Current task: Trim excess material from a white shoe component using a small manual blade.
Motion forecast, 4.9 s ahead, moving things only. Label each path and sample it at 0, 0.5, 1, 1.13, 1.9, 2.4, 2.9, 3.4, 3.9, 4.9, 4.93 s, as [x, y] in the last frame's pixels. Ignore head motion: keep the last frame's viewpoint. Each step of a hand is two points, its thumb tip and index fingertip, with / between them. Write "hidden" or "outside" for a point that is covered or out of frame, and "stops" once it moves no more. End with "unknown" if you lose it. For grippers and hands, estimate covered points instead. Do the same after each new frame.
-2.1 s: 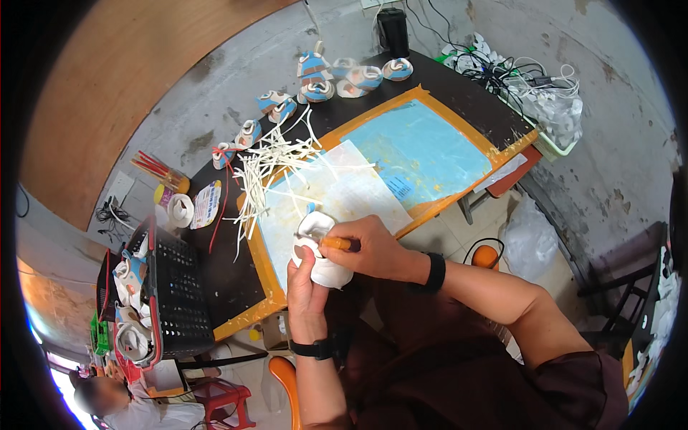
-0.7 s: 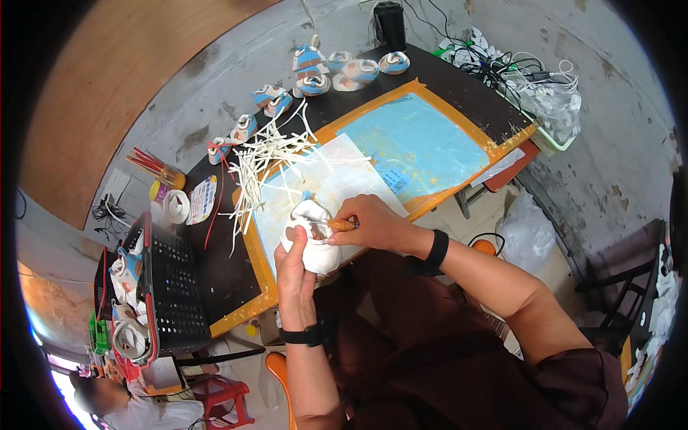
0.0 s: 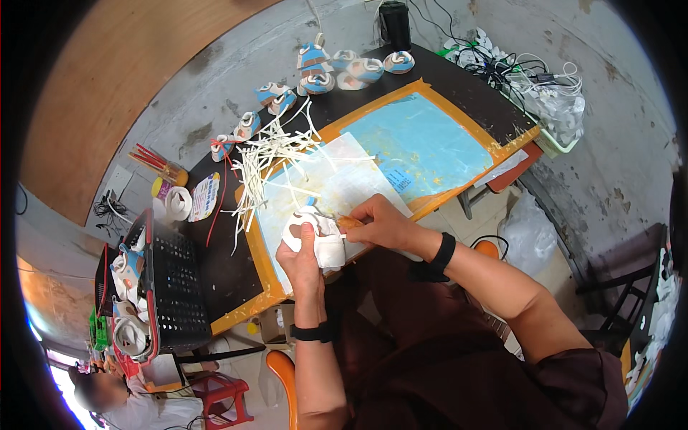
small orange-handled blade tool: [345, 221] [345, 215] [354, 213] [360, 205] [339, 219] [341, 219] [353, 213] [332, 226] [338, 241] [326, 213] [326, 215]
left hand: [307, 222]/[308, 218] [312, 225]/[315, 222] [303, 225]/[303, 221] [301, 224]/[300, 222] [305, 223]/[304, 220] [312, 239]/[309, 227] [307, 245]/[301, 226] [314, 243]/[309, 223] [310, 243]/[305, 227] [315, 239]/[307, 224] [316, 239]/[307, 225]
right hand: [344, 234]/[355, 241] [342, 241]/[356, 237] [352, 240]/[345, 240] [355, 236]/[342, 237] [336, 239]/[352, 236] [337, 236]/[353, 234] [346, 235]/[352, 236] [334, 236]/[334, 225] [342, 247]/[328, 239] [325, 234]/[326, 233] [326, 234]/[328, 236]

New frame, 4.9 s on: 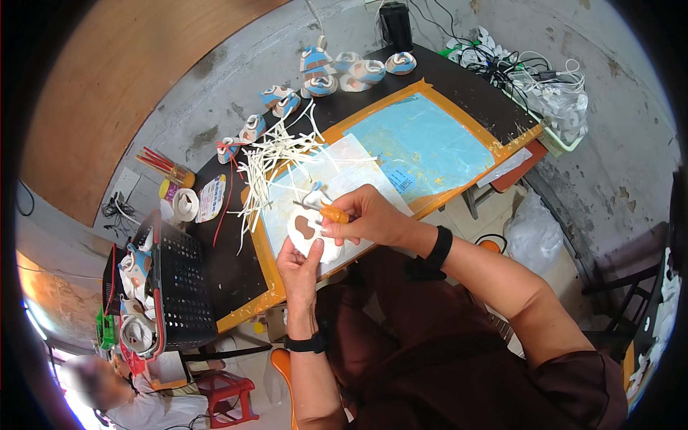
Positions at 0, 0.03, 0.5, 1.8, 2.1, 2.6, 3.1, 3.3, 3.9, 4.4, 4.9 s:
small orange-handled blade tool: [328, 213] [328, 215] [331, 222] [345, 235] [339, 234] [342, 235] [340, 231] [339, 231] [330, 230] hidden hidden
right hand: [328, 233]/[328, 233] [328, 234]/[330, 235] [336, 233]/[350, 232] [346, 240]/[341, 233] [349, 242]/[343, 240] [342, 235]/[344, 233] [345, 240]/[336, 232] [340, 236]/[334, 229] [338, 232]/[329, 229] [336, 238]/[324, 230] [335, 247]/[335, 245]

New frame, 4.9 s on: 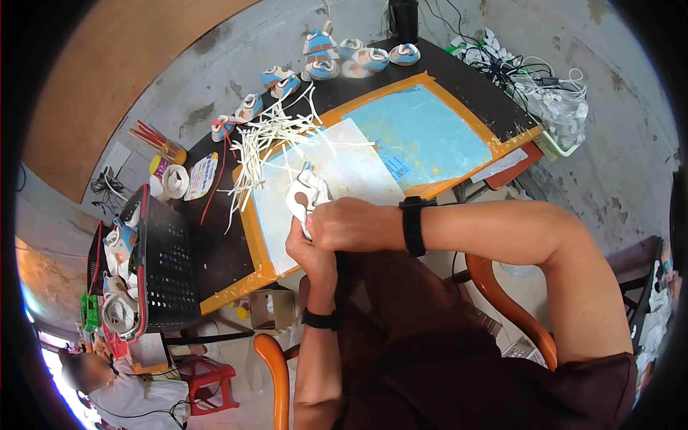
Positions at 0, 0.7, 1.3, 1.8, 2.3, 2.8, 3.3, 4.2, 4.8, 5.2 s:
small orange-handled blade tool: hidden [324, 206] [318, 210] [311, 213] [305, 216] hidden hidden hidden hidden [337, 167]
left hand: [313, 216]/[313, 206] [304, 215]/[305, 204] [300, 214]/[299, 199] [299, 214]/[298, 201] [295, 215]/[291, 200] [298, 210]/[293, 195] [296, 213]/[290, 197] [302, 218]/[301, 207] [299, 213]/[294, 202] [299, 209]/[294, 196]
right hand: [327, 230]/[328, 228] [323, 215]/[315, 204] [315, 217]/[314, 212] [309, 208]/[315, 210] [312, 218]/[304, 212] [304, 223]/[303, 220] [315, 217]/[309, 209] [306, 209]/[306, 210] [317, 211]/[320, 207] [341, 179]/[334, 177]

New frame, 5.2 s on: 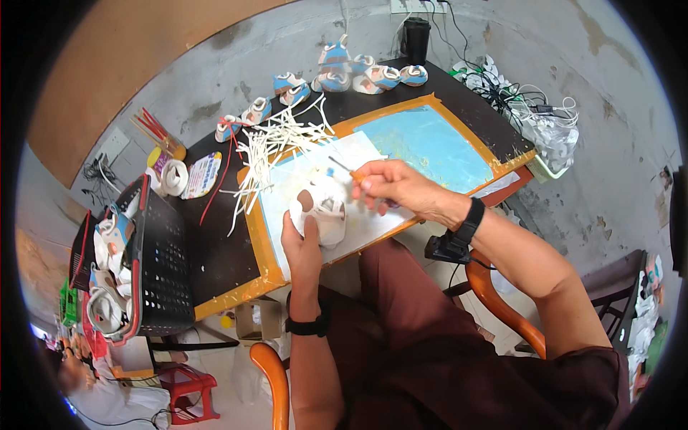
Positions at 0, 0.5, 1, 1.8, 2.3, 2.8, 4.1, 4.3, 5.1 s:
white baby shoe upper: [320, 210] [322, 223] [324, 222] [327, 217] [326, 219] [330, 222] [325, 220] [326, 223] [342, 206]
small orange-handled blade tool: [356, 175] [350, 186] [343, 195] [364, 202] [367, 195] [346, 207] [366, 205] [368, 212] [395, 178]
left hand: [310, 216]/[304, 202] [307, 213]/[313, 200] [312, 210]/[321, 198] [311, 206]/[315, 201] [315, 206]/[318, 198] [322, 209]/[325, 205] [321, 208]/[320, 200] [325, 211]/[324, 202] [322, 217]/[321, 206]
right hand: [359, 187]/[351, 185] [335, 203]/[334, 207] [340, 212]/[350, 218] [359, 211]/[361, 211] [345, 213]/[346, 215] [346, 219]/[358, 214] [350, 226]/[355, 226] [362, 226]/[368, 221] [364, 195]/[365, 198]

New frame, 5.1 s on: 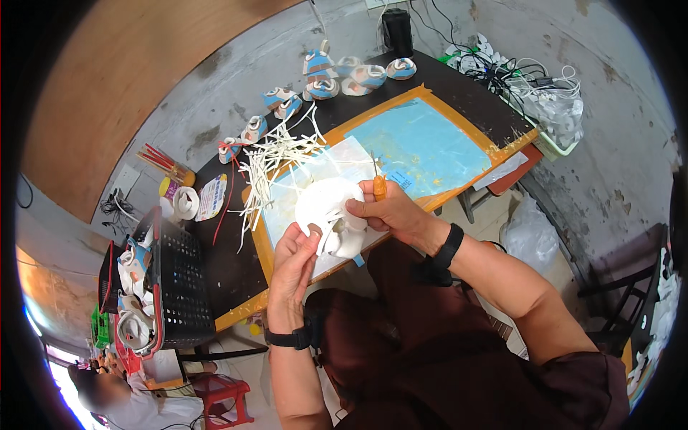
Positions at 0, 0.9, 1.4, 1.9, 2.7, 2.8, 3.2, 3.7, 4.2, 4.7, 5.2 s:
small orange-handled blade tool: [378, 184] [364, 198] [345, 224] [355, 212] [350, 211] [347, 215] [362, 231] stops
left hand: [313, 230]/[315, 218] [320, 238]/[322, 225] [322, 232]/[326, 223] [327, 235]/[329, 223] [334, 236]/[334, 225] [332, 236]/[332, 228] [327, 235]/[328, 228] [326, 233]/[327, 228] [325, 234]/[326, 226] [325, 234]/[325, 227] [328, 239]/[330, 231]
right hand: [348, 205]/[352, 207] [347, 211]/[350, 198] [336, 234]/[336, 226] [345, 229]/[346, 226] [348, 230]/[351, 225] [349, 233]/[352, 223] [372, 237]/[371, 232] stops

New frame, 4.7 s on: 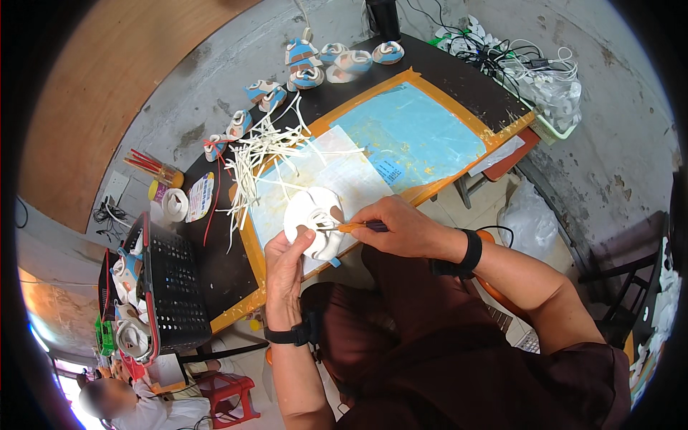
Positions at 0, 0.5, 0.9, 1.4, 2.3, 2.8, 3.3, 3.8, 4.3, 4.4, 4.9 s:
small orange-handled blade tool: [347, 227] [346, 228] [336, 233] [326, 237] [327, 233] [324, 228] [326, 228] [324, 232] hidden hidden hidden
right hand: [357, 233]/[356, 231] [356, 233]/[355, 230] [344, 238]/[348, 235] [350, 249]/[354, 242] [334, 242]/[340, 236] [333, 229]/[341, 240] [328, 226]/[346, 239] [337, 237]/[341, 231] [326, 251]/[327, 249] [325, 256]/[325, 252] [318, 245]/[329, 241]

